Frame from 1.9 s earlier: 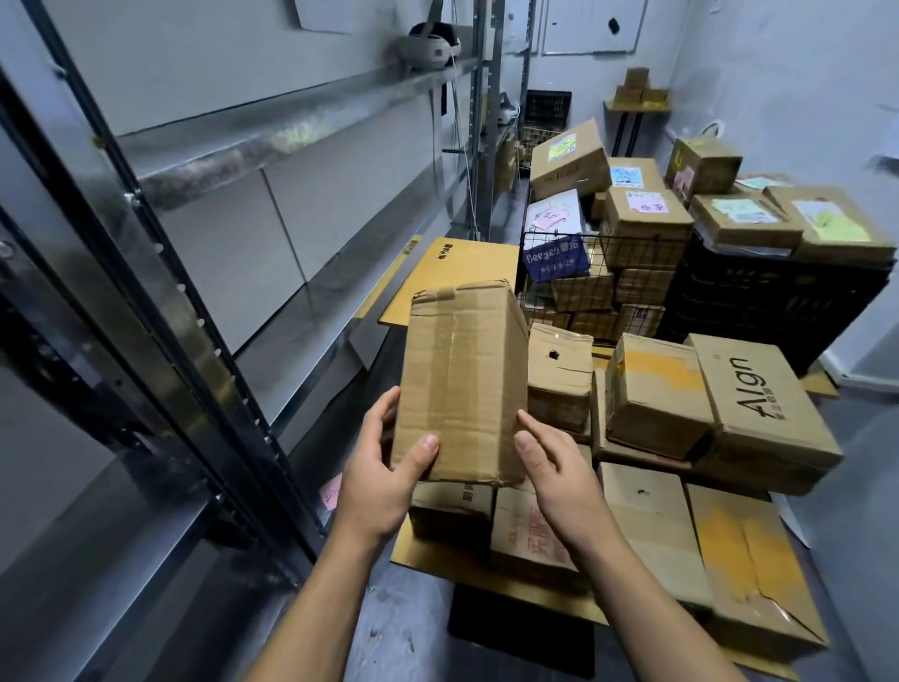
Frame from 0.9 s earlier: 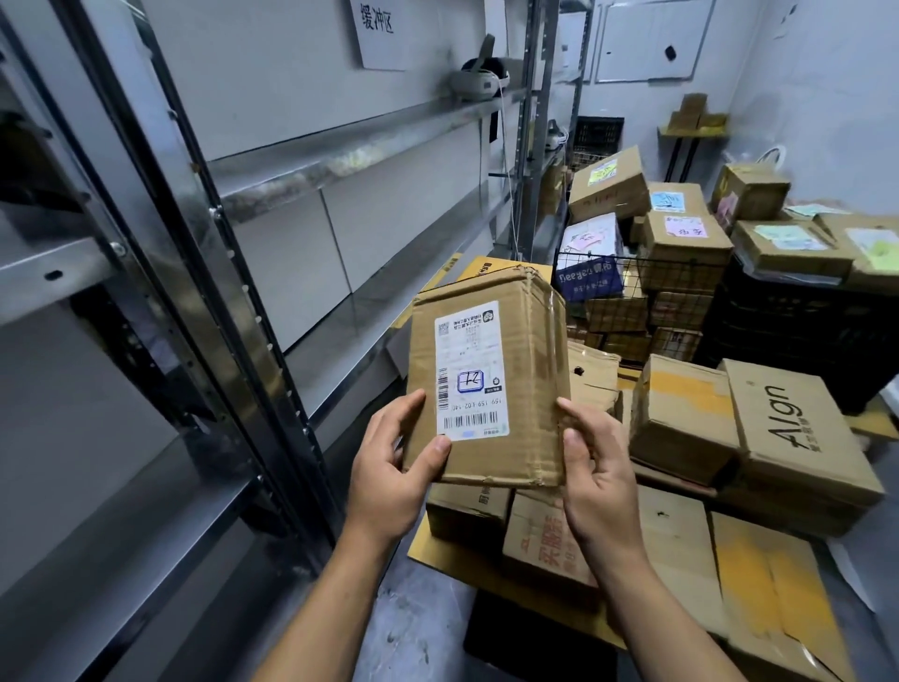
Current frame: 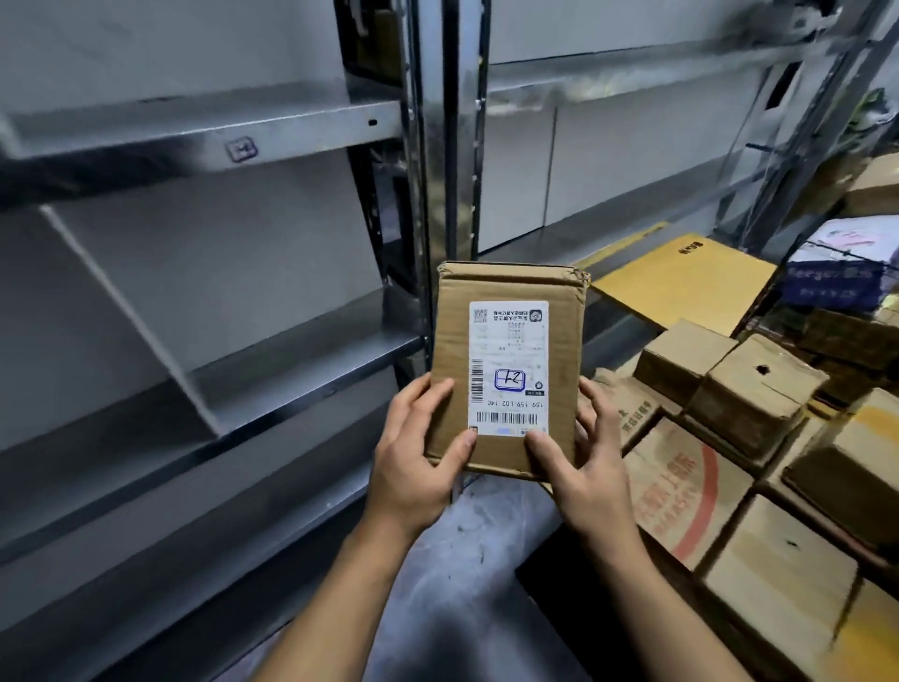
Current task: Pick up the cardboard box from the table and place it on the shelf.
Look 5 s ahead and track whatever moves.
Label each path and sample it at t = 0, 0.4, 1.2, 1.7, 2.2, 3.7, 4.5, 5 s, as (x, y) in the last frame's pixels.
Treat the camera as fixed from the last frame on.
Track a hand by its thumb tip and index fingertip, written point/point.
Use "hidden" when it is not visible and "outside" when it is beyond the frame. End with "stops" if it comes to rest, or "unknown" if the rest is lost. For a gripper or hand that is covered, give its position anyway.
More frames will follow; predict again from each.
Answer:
brown cardboard box with white shipping label: (508, 370) (306, 426) outside hidden hidden hidden hidden hidden
left hand: (471, 433)/(452, 378) (249, 503)/(229, 446) outside unknown
right hand: (530, 435)/(573, 375) (358, 478)/(398, 411) outside unknown

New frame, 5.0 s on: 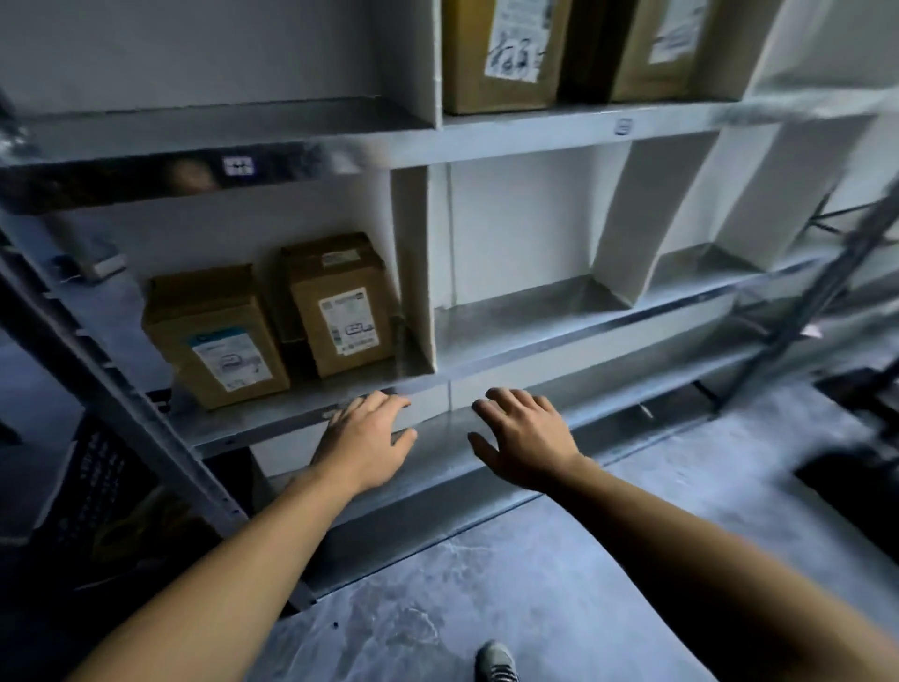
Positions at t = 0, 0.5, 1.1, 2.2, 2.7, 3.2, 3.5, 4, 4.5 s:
left hand: (415, 422)/(410, 391) (739, 442)/(736, 405) outside outside outside outside outside outside outside
right hand: (474, 438)/(485, 418) (827, 482)/(835, 471) outside outside outside outside outside outside outside

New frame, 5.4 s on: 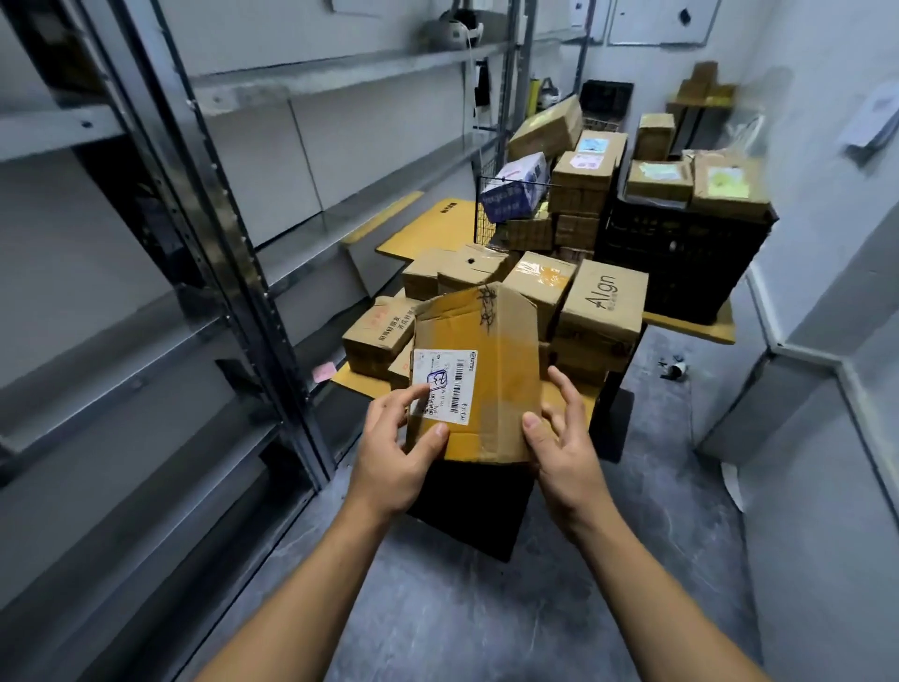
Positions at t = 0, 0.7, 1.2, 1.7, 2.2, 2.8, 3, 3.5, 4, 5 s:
cardboard box with yellow tape: (475, 374) (209, 500) outside outside outside outside outside stops
left hand: (448, 424)/(434, 382) (199, 596)/(131, 563) outside unknown
right hand: (522, 411)/(544, 369) (256, 551)/(263, 466) outside outside outside outside outside outside outside (415, 468)/(431, 433)

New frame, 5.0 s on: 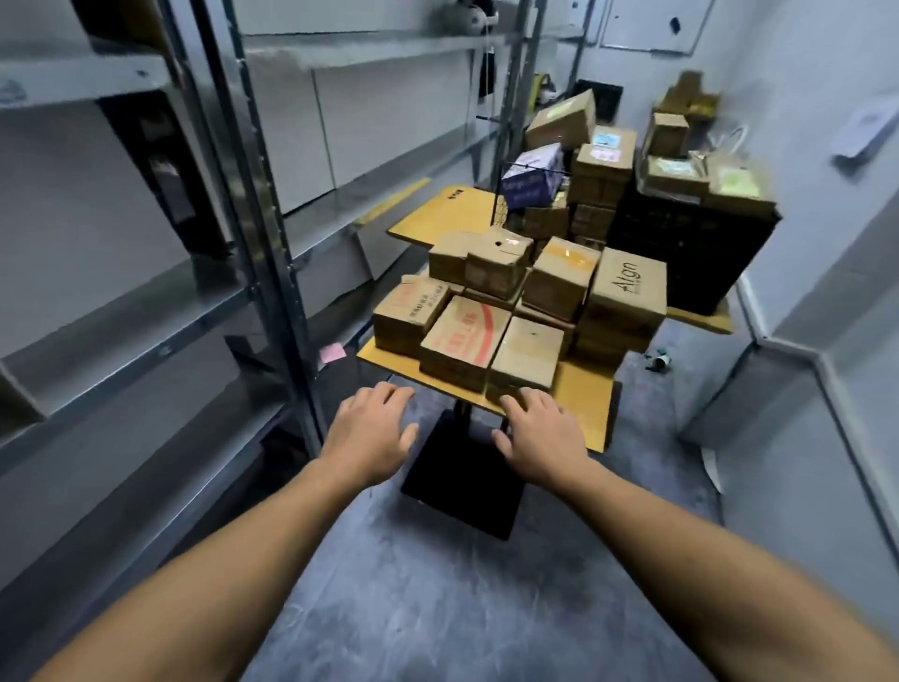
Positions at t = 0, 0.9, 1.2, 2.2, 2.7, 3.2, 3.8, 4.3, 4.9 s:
small cardboard box with clear tape and torn label: (525, 360) (525, 360) (539, 357) (553, 304) (531, 294) (451, 304) (193, 409) outside outside
left hand: (417, 418)/(413, 384) (519, 357)/(519, 344) (520, 355)/(521, 339) (560, 319)/(532, 289) (527, 312)/(499, 294) (444, 350)/(415, 321) (212, 481)/(154, 451) outside outside
right hand: (492, 427)/(502, 396) (540, 364)/(551, 359) (541, 362)/(552, 356) (577, 322)/(578, 317) (568, 327)/(565, 304) (491, 325)/(479, 302) (241, 434)/(241, 377) (35, 463)/(45, 406) outside

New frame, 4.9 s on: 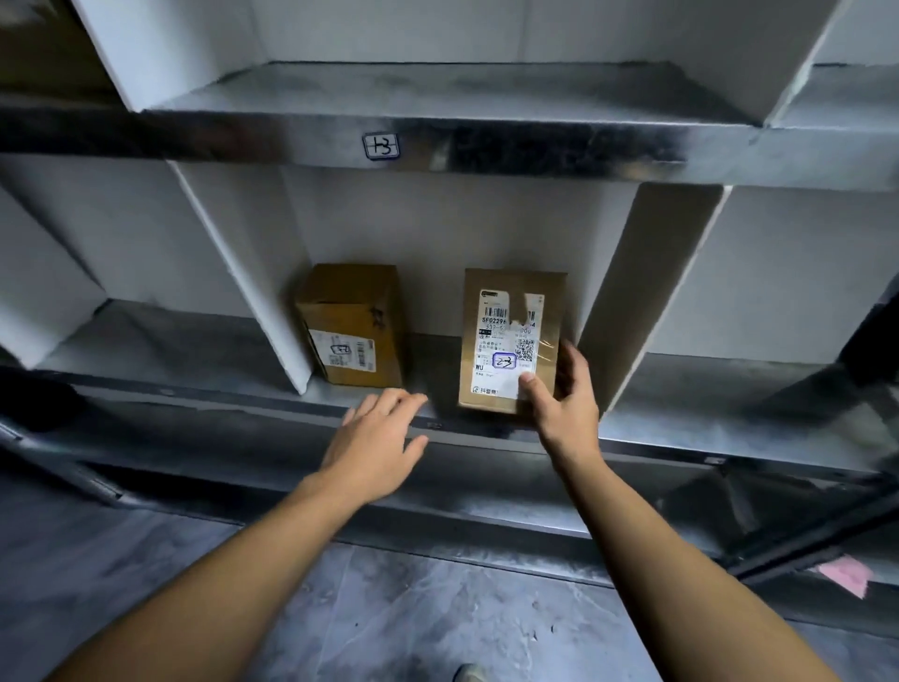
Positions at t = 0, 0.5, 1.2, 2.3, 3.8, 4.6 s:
small cardboard box with clear tape and torn label: (511, 342) (494, 323) (495, 322) (498, 341) stops
left hand: (428, 427)/(426, 384) (424, 400)/(420, 364) (418, 411)/(411, 374) (629, 677)/(650, 606) outside outside
right hand: (525, 375)/(554, 340) (514, 362)/(546, 325) (505, 368)/(532, 328) outside outside unknown

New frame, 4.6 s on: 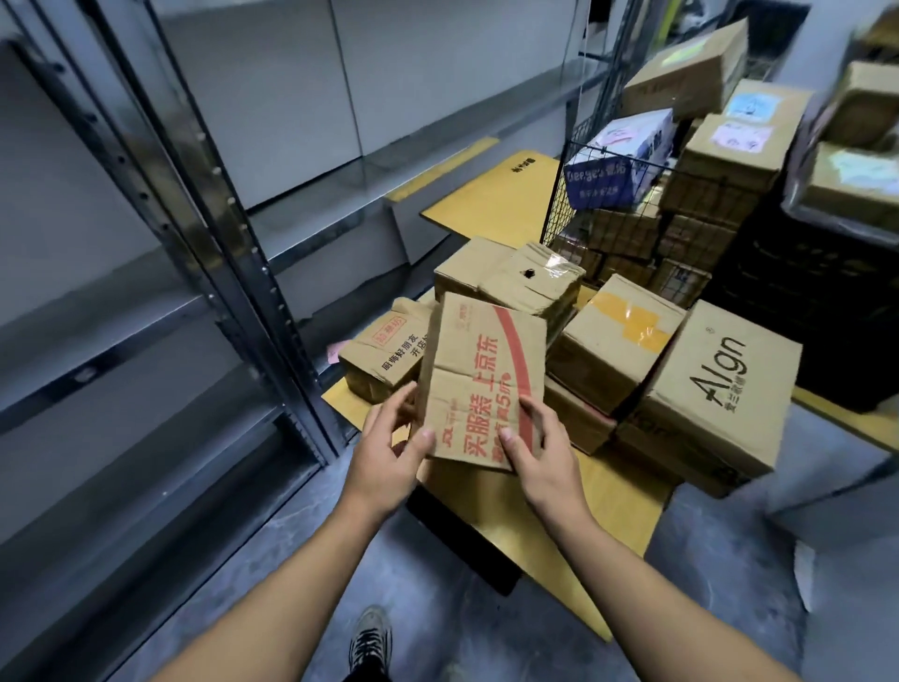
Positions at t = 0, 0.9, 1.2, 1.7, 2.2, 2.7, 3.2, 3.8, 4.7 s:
flat cardboard box with red print: (482, 384) (104, 440) outside hidden hidden hidden outside outside outside
left hand: (428, 427)/(415, 383) (127, 522)/(109, 474) outside outside unknown
right hand: (504, 428)/(518, 396) (209, 468)/(203, 410) (39, 566)/(2, 504) outside outside outside outside outside (38, 343)/(62, 304)

